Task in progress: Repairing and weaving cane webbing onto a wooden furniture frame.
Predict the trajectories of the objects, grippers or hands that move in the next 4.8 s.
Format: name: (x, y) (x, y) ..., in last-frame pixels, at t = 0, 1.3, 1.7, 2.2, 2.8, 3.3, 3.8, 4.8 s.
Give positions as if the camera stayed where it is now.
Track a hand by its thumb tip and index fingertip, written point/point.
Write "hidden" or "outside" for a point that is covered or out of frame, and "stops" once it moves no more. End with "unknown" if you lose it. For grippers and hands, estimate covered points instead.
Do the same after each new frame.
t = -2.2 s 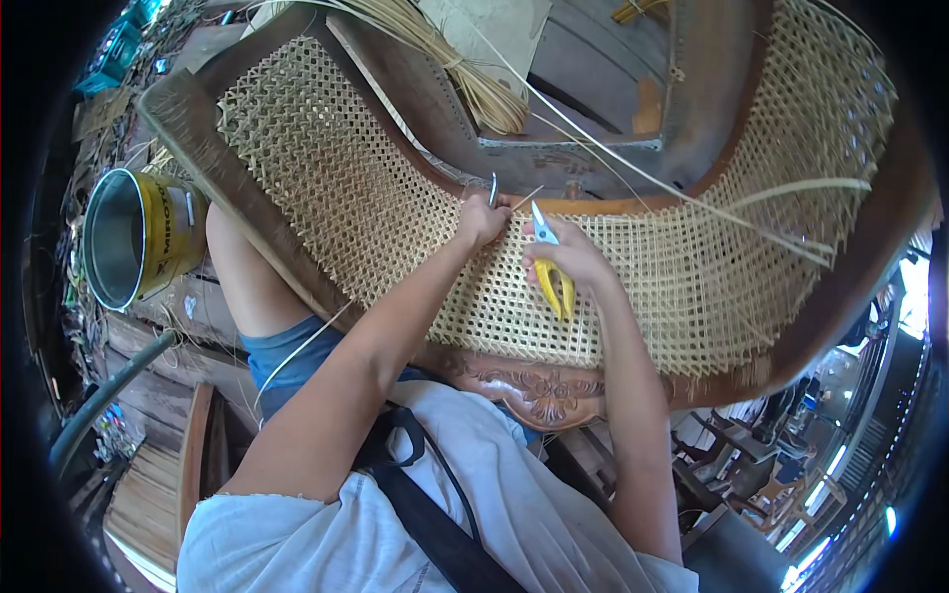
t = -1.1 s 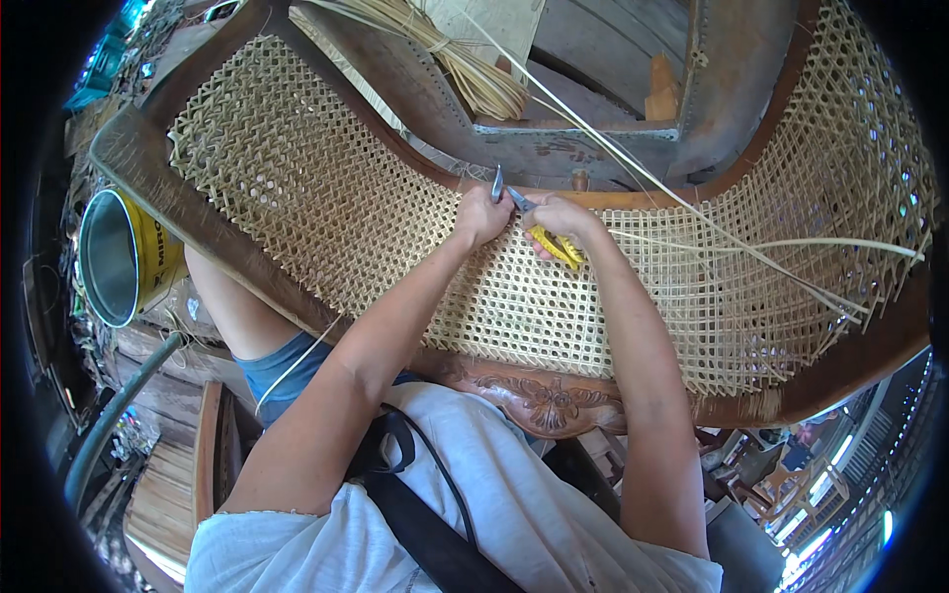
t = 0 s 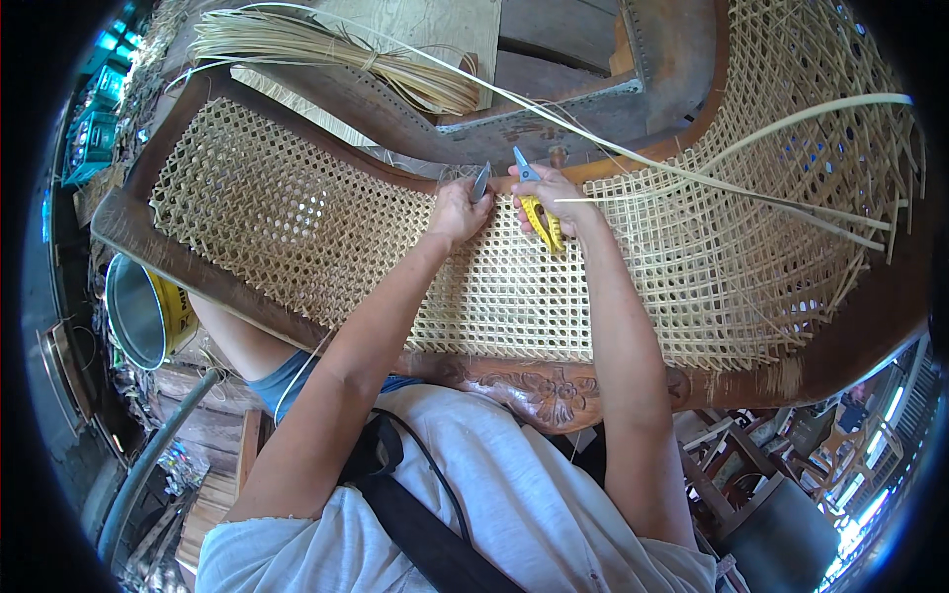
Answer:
yellow-handled snips: (535, 203) (533, 209) (442, 346) (374, 365) (445, 418) (505, 458) hidden hidden
metal weaving tweezers: (480, 184) (466, 199) (288, 253) (310, 308) (293, 312) (176, 288) (133, 239) (152, 259)
wooden chair frame with cane webbing: (549, 274) (549, 274) (549, 274) (549, 274) (549, 274) (532, 319) (535, 326) (516, 348)
long cane strand: (304, 368) (304, 367) (295, 380) (321, 340) (293, 396) (273, 442) (247, 351) (256, 338)
left hand: (485, 194)/(484, 187) (481, 221)/(489, 203) (292, 279)/(282, 283) (318, 323)/(303, 329) (302, 328)/(292, 330) (193, 270)/(205, 285) (157, 206)/(168, 244) (170, 226)/(182, 264)
right hand: (514, 189)/(510, 174) (507, 185)/(509, 172) (421, 307)/(415, 302) (355, 347)/(356, 345) (466, 427)/(468, 391) (389, 357)/(381, 337) (324, 308)/(325, 305) (334, 306)/(336, 299)

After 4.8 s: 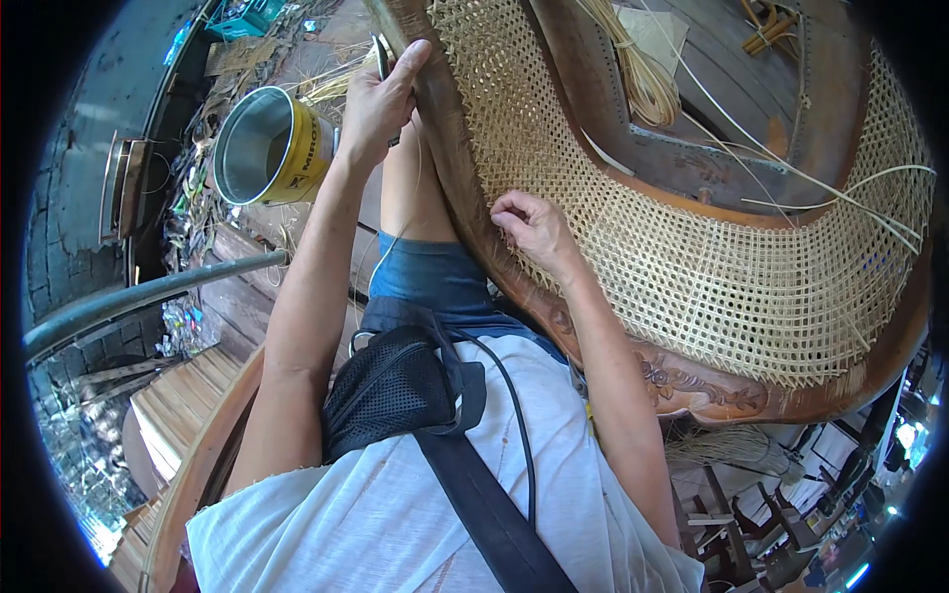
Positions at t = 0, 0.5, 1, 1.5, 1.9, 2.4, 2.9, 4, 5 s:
metal weaving tweezers: (383, 62) (399, 110) (556, 276) (515, 230) (505, 222) (504, 225) (503, 222) (570, 214) (511, 217)
long cane strand: (412, 200) (464, 243) (521, 291) (498, 222) (502, 223) (503, 224) (502, 219) (559, 208) (414, 213)
left hand: (423, 49)/(407, 86) (418, 119)/(399, 132) (515, 303)/(517, 288) (487, 214)/(479, 207) (489, 212)/(477, 209) (490, 218)/(480, 215) (485, 223)/(477, 223) (543, 203)/(534, 198) (505, 213)/(492, 207)
right hand: (496, 216)/(498, 213) (496, 214)/(514, 204) (612, 233)/(588, 233) (527, 238)/(528, 236) (516, 227)/(516, 232) (522, 230)/(521, 231) (506, 219)/(526, 222) (566, 226)/(574, 242) (531, 225)/(531, 219)

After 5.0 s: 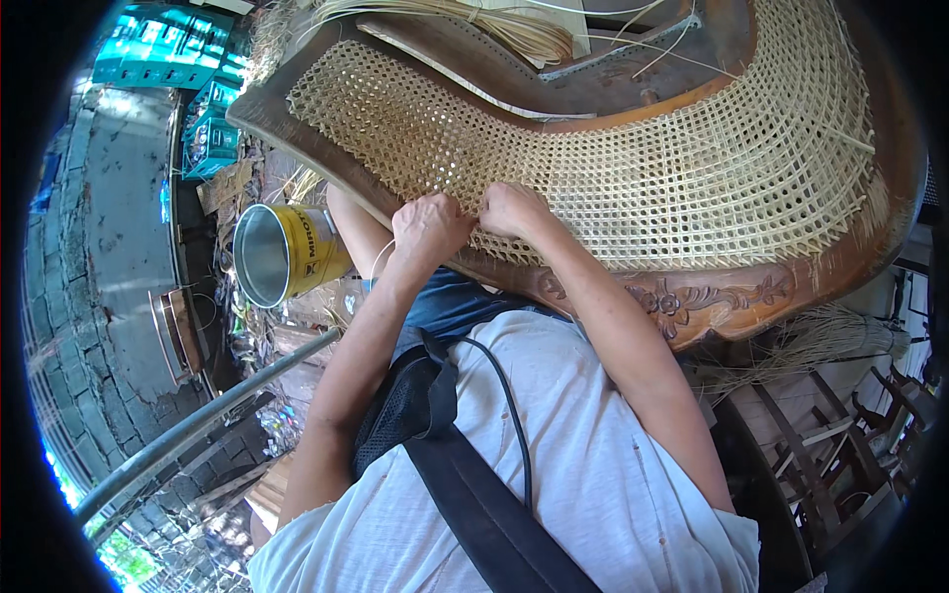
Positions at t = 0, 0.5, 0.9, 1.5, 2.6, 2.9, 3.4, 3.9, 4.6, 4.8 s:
metal weaving tweezers: (474, 218) (573, 178) (525, 175) (484, 207) (513, 200) (499, 203) (503, 206) (538, 173) (509, 197) hidden
long cane strand: (381, 256) (388, 271) (506, 178) (474, 206) (496, 198) (489, 202) (394, 266) (391, 265) (393, 263) (399, 261)
left hand: (463, 218)/(452, 218) (461, 228)/(453, 224) (494, 175)/(498, 181) (463, 205)/(453, 205) (488, 196)/(476, 196) (479, 197)/(472, 197) (490, 204)/(479, 205) (517, 179)/(519, 181) (485, 192)/(479, 193) (489, 196)/(480, 196)
right hand: (493, 216)/(495, 210) (583, 177)/(595, 186) (531, 180)/(554, 189) (502, 204)/(498, 207) (522, 193)/(529, 198) (514, 204)/(511, 202) (520, 200)/(522, 199) (546, 171)/(569, 176) (524, 193)/(523, 195) (519, 193)/(523, 195)

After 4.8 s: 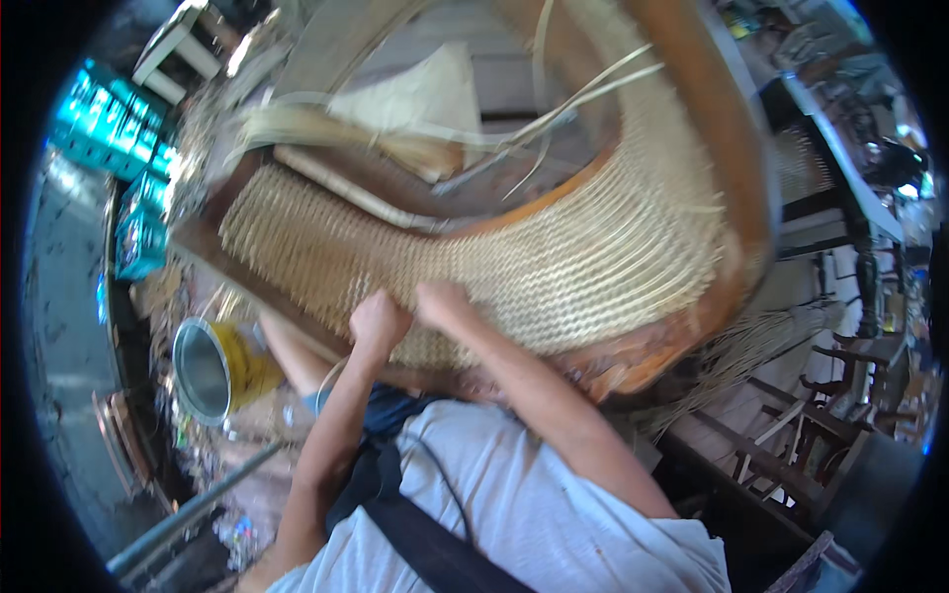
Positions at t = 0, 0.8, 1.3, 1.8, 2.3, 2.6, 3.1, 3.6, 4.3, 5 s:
metal weaving tweezers: hidden hidden hidden hidden hidden (424, 302) (465, 232) (511, 160) (454, 301) (426, 301)
long cane strand: (329, 378) (329, 372) (329, 370) (334, 368) (331, 369) (321, 404) (458, 284) (476, 224) (319, 394) (317, 399)
left hand: (400, 310)/(392, 310) (396, 304)/(388, 306) (400, 310)/(393, 310) (404, 311)/(402, 313) (398, 344)/(399, 333) (374, 358)/(375, 347) (372, 358)/(372, 352) (441, 253)/(437, 264) (407, 294)/(402, 296) (407, 296)/(398, 296)
right hand: (425, 304)/(429, 305) (420, 301)/(421, 298) (421, 301)/(424, 297) (471, 273)/(479, 272) (398, 306)/(397, 301) (440, 307)/(430, 299) (506, 238)/(503, 231) (493, 173)/(498, 179) (466, 307)/(462, 293) (442, 291)/(437, 292)

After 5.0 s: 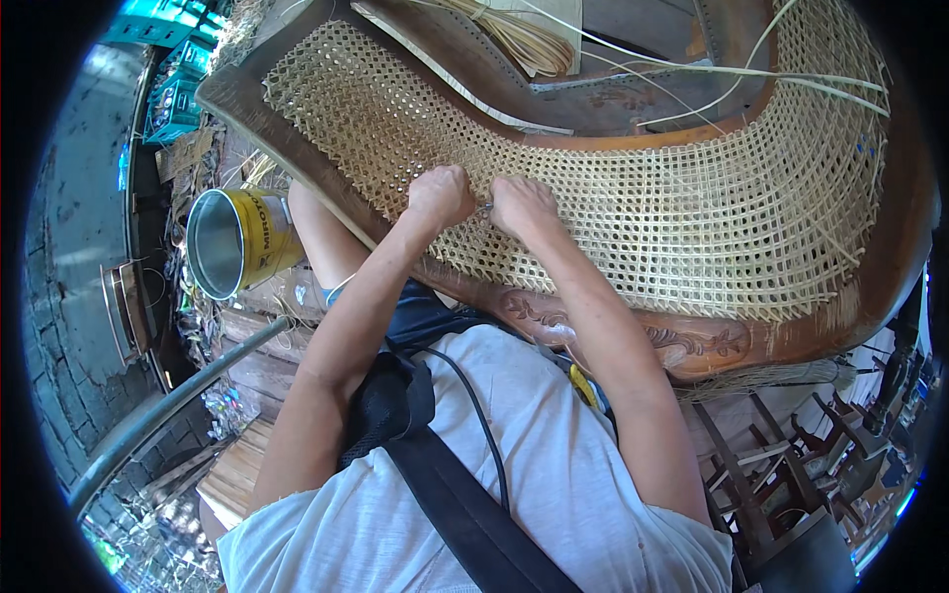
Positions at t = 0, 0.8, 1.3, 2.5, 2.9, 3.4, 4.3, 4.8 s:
metal weaving tweezers: (488, 208) (498, 207) (525, 181) (494, 197) (501, 203) hidden hidden hidden
long cane strand: (338, 291) (479, 181) (354, 273) (355, 274) (357, 274) (364, 266) (348, 280) (361, 272)
left hand: (468, 197)/(457, 193) (456, 153)/(468, 153) (502, 180)/(491, 185) (474, 191)/(466, 192) (480, 193)/(472, 193) (485, 207)/(479, 202) (490, 188)/(474, 185) (498, 195)/(490, 192)
right hand: (510, 202)/(503, 201) (523, 200)/(521, 199) (538, 186)/(555, 187) (508, 187)/(506, 187) (521, 187)/(516, 189) (562, 176)/(560, 175) (515, 185)/(505, 183) (541, 183)/(540, 179)

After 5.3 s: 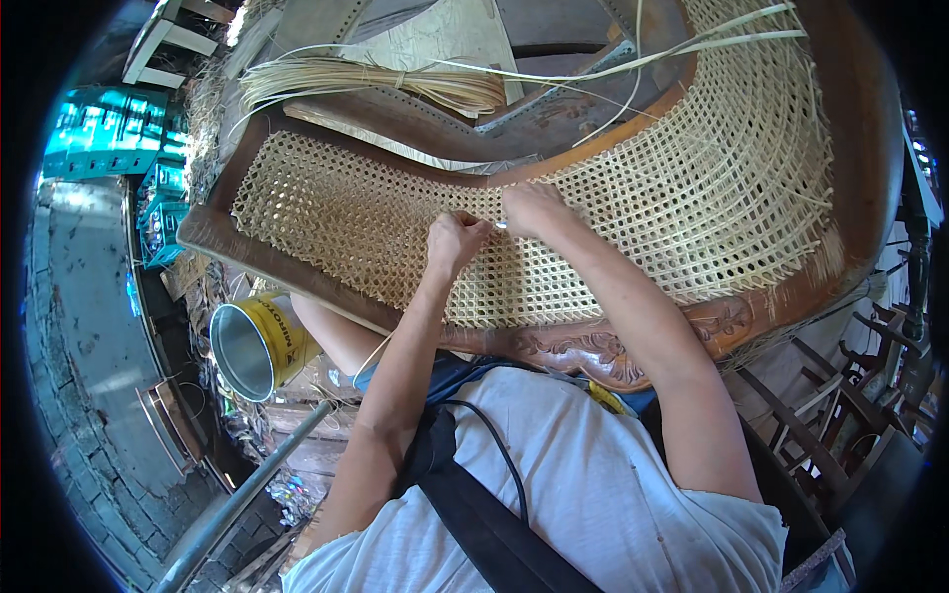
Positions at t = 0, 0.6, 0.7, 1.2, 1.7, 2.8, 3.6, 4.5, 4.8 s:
metal weaving tweezers: (500, 225) hidden hidden hidden hidden (525, 221) hidden (519, 201) (517, 214)
long cane strand: (371, 357) hidden hidden hidden (385, 340) (383, 355) (376, 355) (387, 342) (388, 352)
left hand: (488, 220)/(480, 232) (491, 235)/(469, 234) (488, 238)/(472, 236) (447, 269)/(435, 266) (473, 259)/(462, 267) (489, 218)/(480, 219) (487, 231)/(469, 233) (505, 208)/(499, 220) (502, 215)/(495, 223)
right hand: (527, 219)/(522, 217) (485, 221)/(490, 213) (483, 219)/(488, 212) (485, 215)/(493, 215) (551, 162)/(559, 162) (542, 211)/(547, 211) (499, 216)/(501, 216) (535, 192)/(538, 189) (534, 198)/(535, 195)

